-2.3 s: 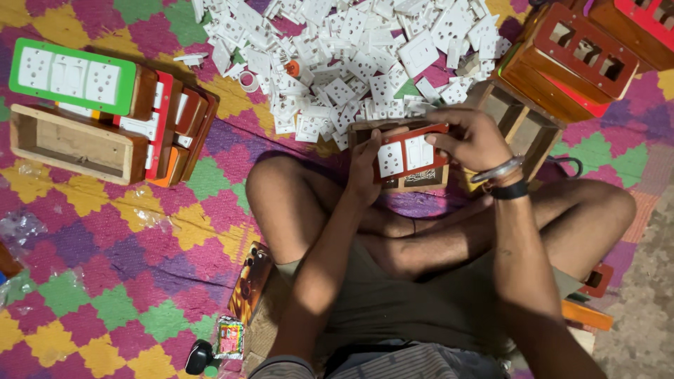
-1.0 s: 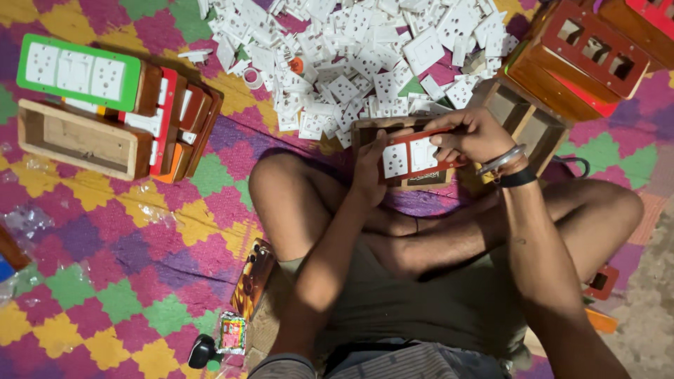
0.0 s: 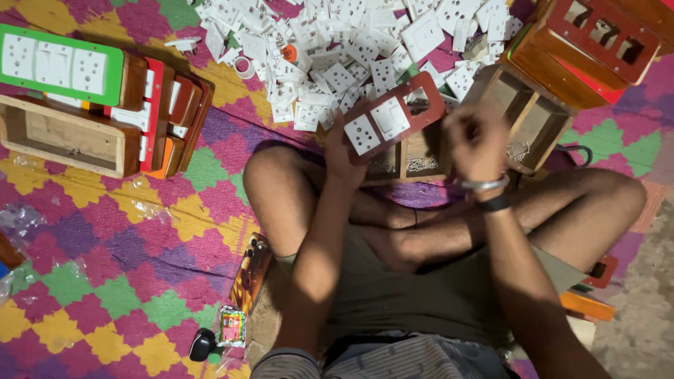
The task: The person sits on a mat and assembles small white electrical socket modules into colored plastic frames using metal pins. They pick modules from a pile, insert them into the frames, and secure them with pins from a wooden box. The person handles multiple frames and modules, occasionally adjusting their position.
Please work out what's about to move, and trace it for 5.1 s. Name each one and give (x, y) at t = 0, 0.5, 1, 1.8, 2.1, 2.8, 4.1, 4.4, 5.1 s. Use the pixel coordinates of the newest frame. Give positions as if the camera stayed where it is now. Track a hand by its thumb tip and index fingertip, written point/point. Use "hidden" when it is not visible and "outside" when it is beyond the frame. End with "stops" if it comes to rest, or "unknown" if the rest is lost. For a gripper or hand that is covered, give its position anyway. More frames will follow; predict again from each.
reddish-brown frame with two white modules: (393, 118) (397, 120) (400, 119) (402, 120) (401, 120) (403, 121) (409, 128) (424, 148) (400, 175)
left hand: (341, 113)/(367, 105) (344, 113)/(370, 104) (346, 113)/(371, 104) (350, 111)/(375, 104) (348, 111)/(374, 103) (351, 113)/(376, 104) (366, 124)/(381, 117) (402, 158)/(398, 130) (398, 215)/(412, 176)
right hand: (440, 125)/(443, 117) (420, 161)/(420, 155) (422, 162)/(427, 156) (420, 155)/(419, 149) (434, 152)/(431, 150) (432, 156)/(427, 149) (465, 129)/(473, 133) (470, 129)/(460, 140) (426, 140)/(425, 153)

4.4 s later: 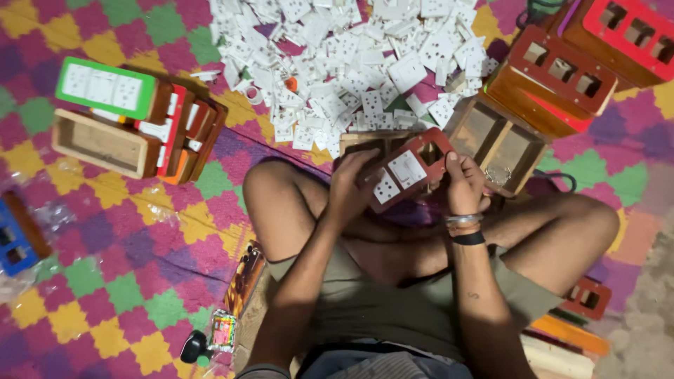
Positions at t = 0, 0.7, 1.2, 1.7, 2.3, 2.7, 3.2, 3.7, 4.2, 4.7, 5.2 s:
reddish-brown frame with two white modules: (408, 169) (385, 193) (370, 195) (294, 118) (290, 130) (291, 129) (294, 127) (294, 168) (306, 204) (320, 190) (331, 184)
left hand: (384, 176)/(381, 152) (383, 232)/(395, 194) (371, 220)/(380, 190) (307, 141)/(300, 107) (307, 157)/(302, 122) (306, 157)/(300, 123) (310, 153)/(303, 123) (286, 189)/(286, 163) (283, 221)/(301, 198) (290, 209)/(313, 195) (300, 205)/(323, 193)
right hand: (452, 155)/(443, 165) (409, 163)/(409, 174) (401, 180)/(411, 178) (504, 168)/(507, 157) (489, 171)/(487, 164) (492, 173)/(492, 167) (481, 172)/(487, 165) (388, 193)/(392, 186) (363, 192)/(354, 188) (363, 176)/(364, 170) (356, 179)/(351, 181)

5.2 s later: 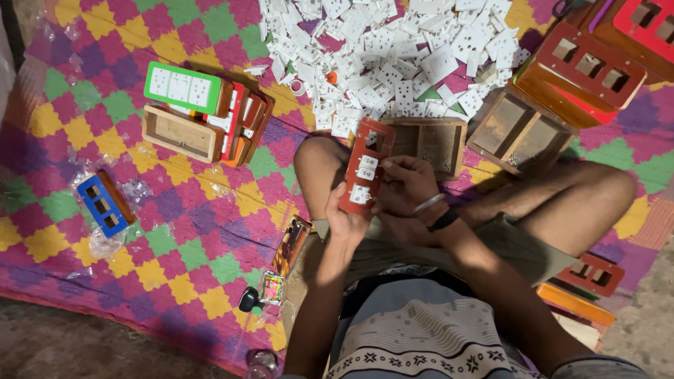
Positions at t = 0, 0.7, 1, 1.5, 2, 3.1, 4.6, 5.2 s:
reddish-brown frame with two white modules: (368, 167) (366, 163) (368, 164) (370, 166) (371, 164) (378, 169) (389, 182) (392, 177)
left hand: (340, 185)/(360, 176) (336, 179)/(359, 166) (338, 179)/(362, 165) (340, 181)/(366, 165) (340, 182)/(366, 166) (348, 187)/(370, 173) (367, 197)/(384, 168) (371, 190)/(388, 163)
right hand: (389, 164)/(384, 165) (384, 163)/(382, 157) (384, 164)/(387, 161) (387, 165)/(388, 160) (384, 165)/(392, 161) (391, 174)/(390, 167) (402, 178)/(400, 169) (402, 168)/(403, 160)

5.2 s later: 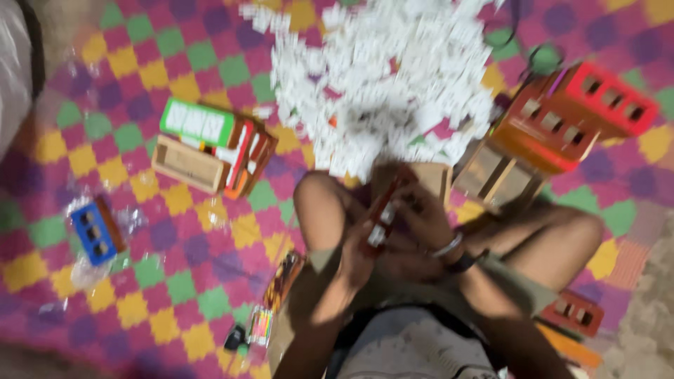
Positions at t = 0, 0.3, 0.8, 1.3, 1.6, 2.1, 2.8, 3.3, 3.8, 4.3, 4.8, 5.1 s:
reddish-brown frame with two white modules: (386, 213) (379, 205) (380, 198) (383, 205) (387, 210) (350, 207) (364, 209) (368, 209) (374, 208) (379, 205) (380, 201) (383, 198)
left hand: (368, 224)/(383, 200) (362, 213)/(377, 197) (365, 207)/(380, 192) (367, 213)/(381, 199) (371, 217)/(384, 202) (324, 222)/(339, 212) (335, 222)/(350, 214) (337, 222)/(352, 215) (342, 221)/(359, 212) (346, 218)/(362, 209) (349, 216)/(361, 207) (353, 214)/(363, 205)
right hand: (396, 205)/(396, 197) (389, 200)/(392, 194) (389, 184)/(395, 182) (393, 187)/(405, 189) (396, 188)/(410, 192) (394, 203)/(389, 196) (383, 214)/(379, 205) (383, 204)/(383, 201) (386, 207)/(376, 192) (404, 195)/(407, 190) (409, 213)/(408, 208) (400, 212)/(396, 208)

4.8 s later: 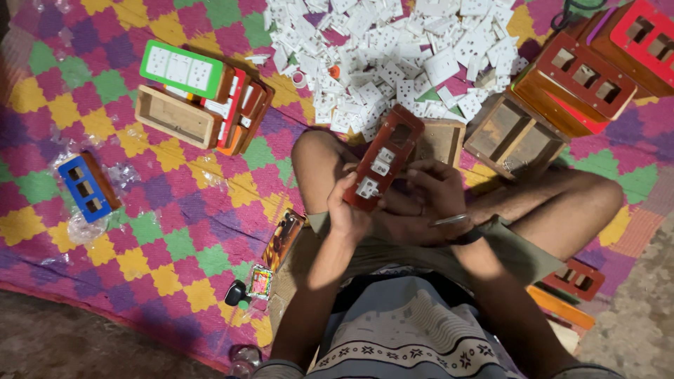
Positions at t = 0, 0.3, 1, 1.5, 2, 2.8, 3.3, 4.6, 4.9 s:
reddish-brown frame with two white modules: (383, 159) (387, 156) (384, 152) (380, 150) (377, 150) (350, 163) (359, 162) (393, 163) (397, 157)
left hand: (350, 175)/(363, 166) (354, 172)/(365, 163) (348, 168)/(374, 155) (346, 166)/(371, 151) (345, 165)/(369, 153) (320, 181)/(337, 168) (332, 174)/(347, 165) (376, 181)/(383, 168) (378, 178)/(386, 165)
right hand: (414, 173)/(413, 168) (404, 171)/(401, 168) (399, 170)/(400, 163) (411, 185)/(393, 174) (416, 176)/(397, 165) (386, 163)/(395, 164) (372, 154)/(378, 155) (399, 171)/(400, 165) (397, 169)/(401, 162)

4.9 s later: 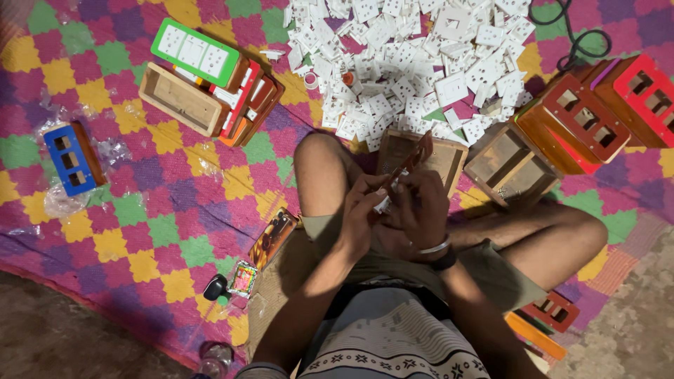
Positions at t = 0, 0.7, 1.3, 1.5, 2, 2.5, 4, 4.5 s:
reddish-brown frame with two white modules: (401, 173) (410, 176) (408, 190) (403, 199) (363, 201) (362, 207) (382, 214) (386, 221)
left hand: (381, 191)/(389, 179) (393, 197)/(398, 186) (373, 200)/(402, 182) (367, 207)/(399, 188) (356, 196)/(366, 191) (350, 197)/(362, 196) (387, 218)/(389, 208) (391, 227)/(392, 215)
right hand: (401, 185)/(405, 178) (416, 179)/(428, 182) (454, 169)/(448, 169) (443, 173)/(440, 174) (431, 166)/(430, 162) (424, 182)/(421, 177) (408, 215)/(407, 206) (406, 225)/(403, 218)

